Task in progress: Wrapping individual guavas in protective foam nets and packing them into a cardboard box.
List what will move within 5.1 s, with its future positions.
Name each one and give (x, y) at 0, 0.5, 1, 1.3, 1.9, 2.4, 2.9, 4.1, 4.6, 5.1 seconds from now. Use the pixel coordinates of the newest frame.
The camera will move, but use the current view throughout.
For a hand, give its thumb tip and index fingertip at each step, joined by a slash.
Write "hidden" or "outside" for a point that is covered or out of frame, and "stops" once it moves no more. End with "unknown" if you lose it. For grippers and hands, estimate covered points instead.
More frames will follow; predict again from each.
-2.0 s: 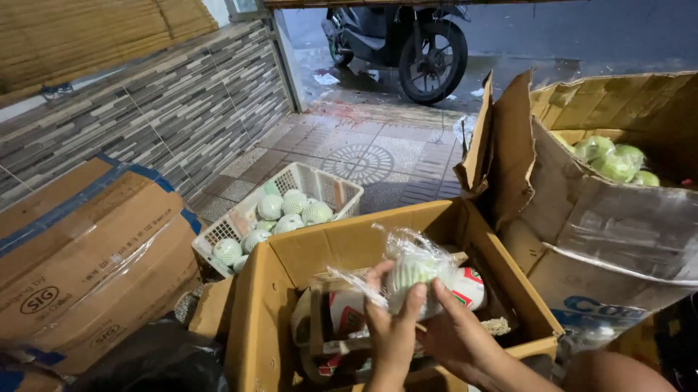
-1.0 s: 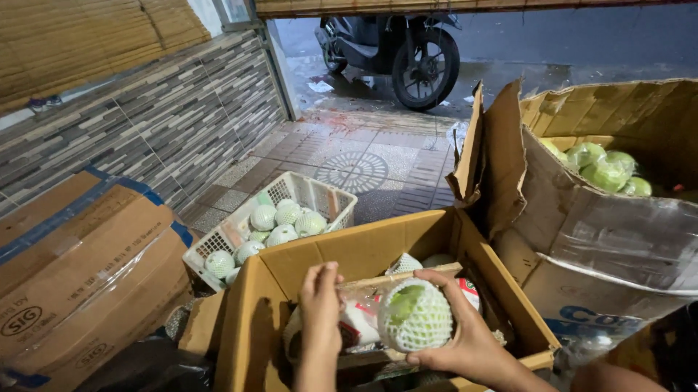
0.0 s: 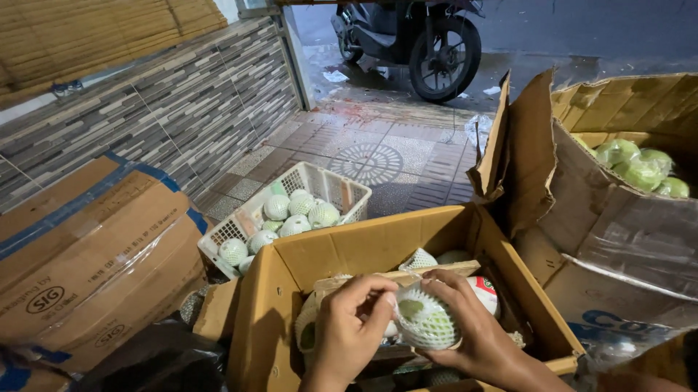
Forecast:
green guava in white foam net and clear film: (426, 319) (431, 321) (427, 326) (423, 342) (432, 326) (452, 304) (440, 327) (456, 369) (442, 321) (465, 346)
left hand: (389, 297)/(397, 293) (412, 308)/(417, 292) (363, 280)/(368, 283) (396, 341)/(402, 283) (401, 302)/(401, 307) (428, 353)/(418, 311) (404, 302)/(399, 309) (404, 346)/(411, 345) (398, 305)/(398, 300) (417, 309)/(418, 309)
right hand: (418, 349)/(422, 285) (416, 354)/(421, 285) (418, 361)/(421, 298) (413, 372)/(414, 310) (419, 356)/(429, 289) (437, 334)/(454, 276) (430, 358)/(434, 295) (477, 389)/(432, 344) (447, 353)/(448, 281) (490, 317)/(433, 306)

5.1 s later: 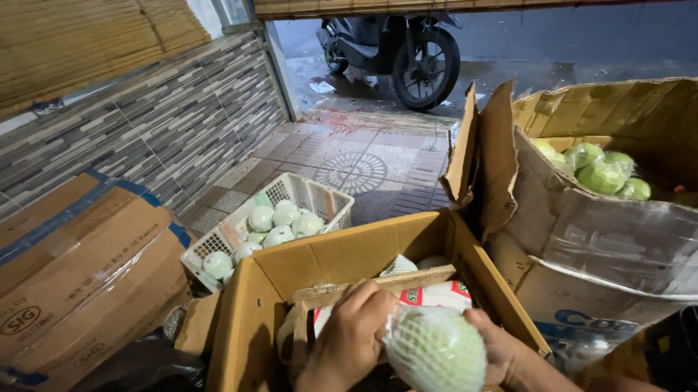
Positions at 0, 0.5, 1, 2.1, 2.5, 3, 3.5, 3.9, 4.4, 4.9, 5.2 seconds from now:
green guava in white foam net and clear film: (436, 350) (405, 300) (409, 343) (397, 338) (401, 353) (403, 301) (408, 289) (413, 286) (433, 272) (580, 259) outside
left hand: (388, 314)/(389, 315) (361, 292)/(362, 295) (368, 302)/(378, 302) (368, 313)/(374, 298) (370, 313)/(377, 302) (360, 304)/(370, 286) (379, 302)/(383, 286) (399, 303)/(383, 286) (428, 297)/(423, 257) (598, 290)/(561, 258) outside/(677, 246)
right hand: (459, 319)/(409, 312) (396, 338)/(415, 273) (430, 301)/(380, 326) (431, 301)/(407, 306) (430, 316)/(383, 334) (405, 323)/(415, 271) (403, 314)/(424, 261) (414, 313)/(434, 256) (448, 306)/(456, 235) outside outside/(671, 389)

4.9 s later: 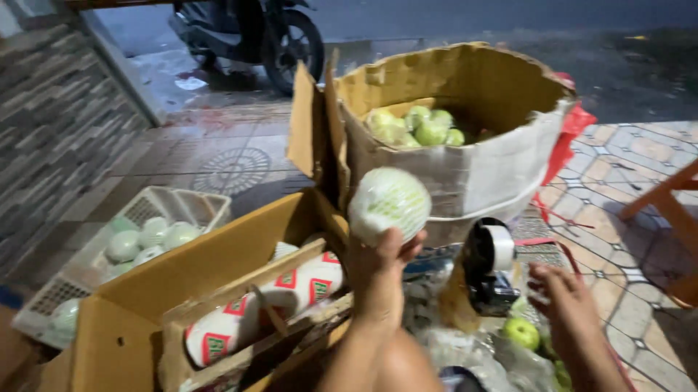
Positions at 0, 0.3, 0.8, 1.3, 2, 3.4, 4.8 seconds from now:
green guava in white foam net and clear film: (389, 206) (486, 181) (486, 205) (479, 205) (460, 221) (502, 195) (348, 230)
left hand: (399, 227)/(382, 208) (511, 203)/(459, 177) (510, 223)/(459, 201) (502, 221)/(453, 205) (473, 235)/(440, 221) (523, 210)/(476, 192) (366, 259)/(331, 199)
right hand: (537, 269)/(529, 267) (505, 273)/(491, 285) (501, 277)/(489, 285) (508, 290)/(497, 296) (524, 276)/(516, 281) (515, 314)/(506, 325) (392, 264)/(411, 287)

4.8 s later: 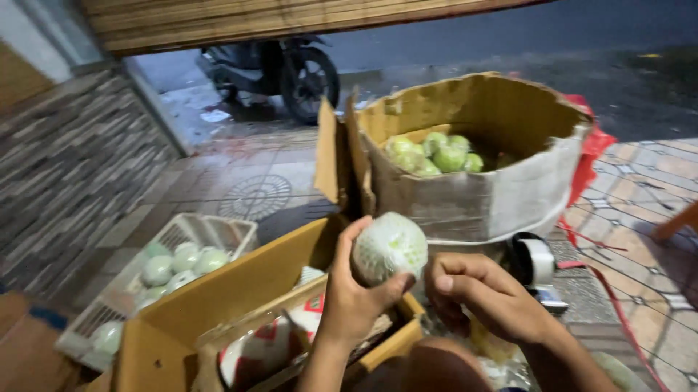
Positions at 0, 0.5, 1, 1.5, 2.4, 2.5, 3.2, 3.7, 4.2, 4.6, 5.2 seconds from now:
green guava in white foam net and clear film: (389, 249) (316, 280) (324, 278) (321, 274) (333, 279) (335, 279) (329, 275) (325, 277) (325, 284) (316, 286) (325, 272)
left hand: (408, 276)/(371, 220) (345, 300)/(305, 254) (344, 305)/(311, 255) (321, 283)/(310, 254) (324, 289)/(319, 259) (321, 291)/(320, 258) (348, 311)/(325, 272) (300, 297)/(292, 293) (289, 299)/(287, 298) (249, 301)/(252, 305) (272, 300)/(279, 313)
right hand: (437, 280)/(455, 302) (332, 292)/(355, 311) (349, 285)/(364, 294) (342, 286)/(358, 301) (344, 297)/(377, 291) (349, 294)/(384, 281) (347, 273)/(329, 248) (329, 313)/(316, 244) (330, 324)/(313, 253) (325, 324)/(309, 257) (328, 311)/(320, 247)

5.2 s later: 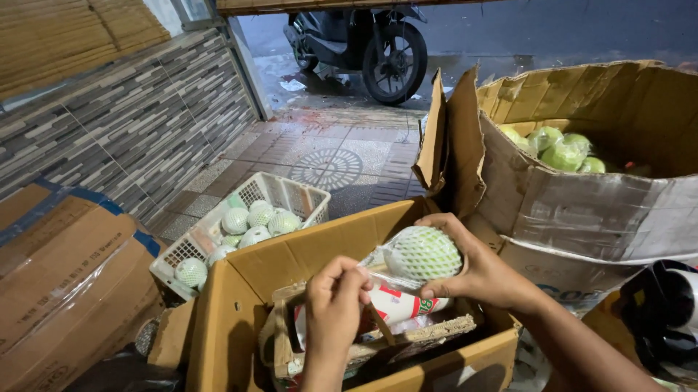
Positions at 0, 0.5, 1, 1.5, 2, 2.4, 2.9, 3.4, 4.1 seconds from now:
green guava in white foam net and clear film: (422, 256) (418, 260) (418, 253) (404, 257) (401, 272) (396, 278) (402, 284) (426, 297) (403, 310)
left hand: (362, 273)/(368, 287) (396, 295)/(395, 272) (381, 275)/(374, 282) (323, 265)/(331, 270) (360, 275)/(353, 245) (335, 259)/(340, 249) (343, 276)/(366, 273) (375, 280)/(378, 271) (361, 279)/(378, 267)
right hand: (422, 297)/(418, 229) (415, 297)/(413, 232) (416, 288)/(418, 228) (400, 290)/(400, 231) (398, 307)/(393, 241) (392, 318)/(389, 252) (400, 318)/(391, 264) (432, 311)/(414, 274) (431, 277)/(375, 301)

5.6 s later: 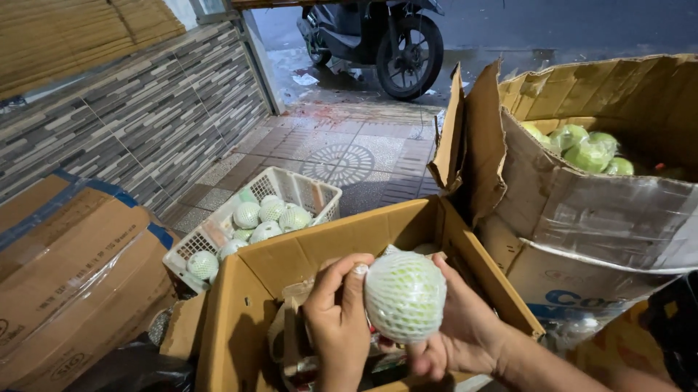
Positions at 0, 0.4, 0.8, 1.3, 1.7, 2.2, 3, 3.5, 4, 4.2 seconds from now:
green guava in white foam net and clear film: (405, 295) (398, 292) (402, 292) (398, 299) (406, 304) (408, 270) (427, 273) (439, 285) (450, 288) (474, 301)
left hand: (356, 268)/(370, 260) (352, 270)/(365, 258) (352, 271)/(362, 259) (356, 273)/(356, 261) (366, 275)/(366, 263) (370, 272)/(370, 263) (400, 298)/(406, 260) (425, 320)/(425, 255) (443, 321)/(438, 265) (480, 337)/(458, 277)
right hand: (444, 259)/(382, 321) (426, 264)/(392, 282) (441, 262)/(404, 258) (431, 282)/(378, 314) (428, 263)/(389, 266) (408, 284)/(414, 239) (425, 307)/(445, 233) (455, 299)/(451, 246) (534, 253)/(471, 230) (646, 302)/(603, 269)

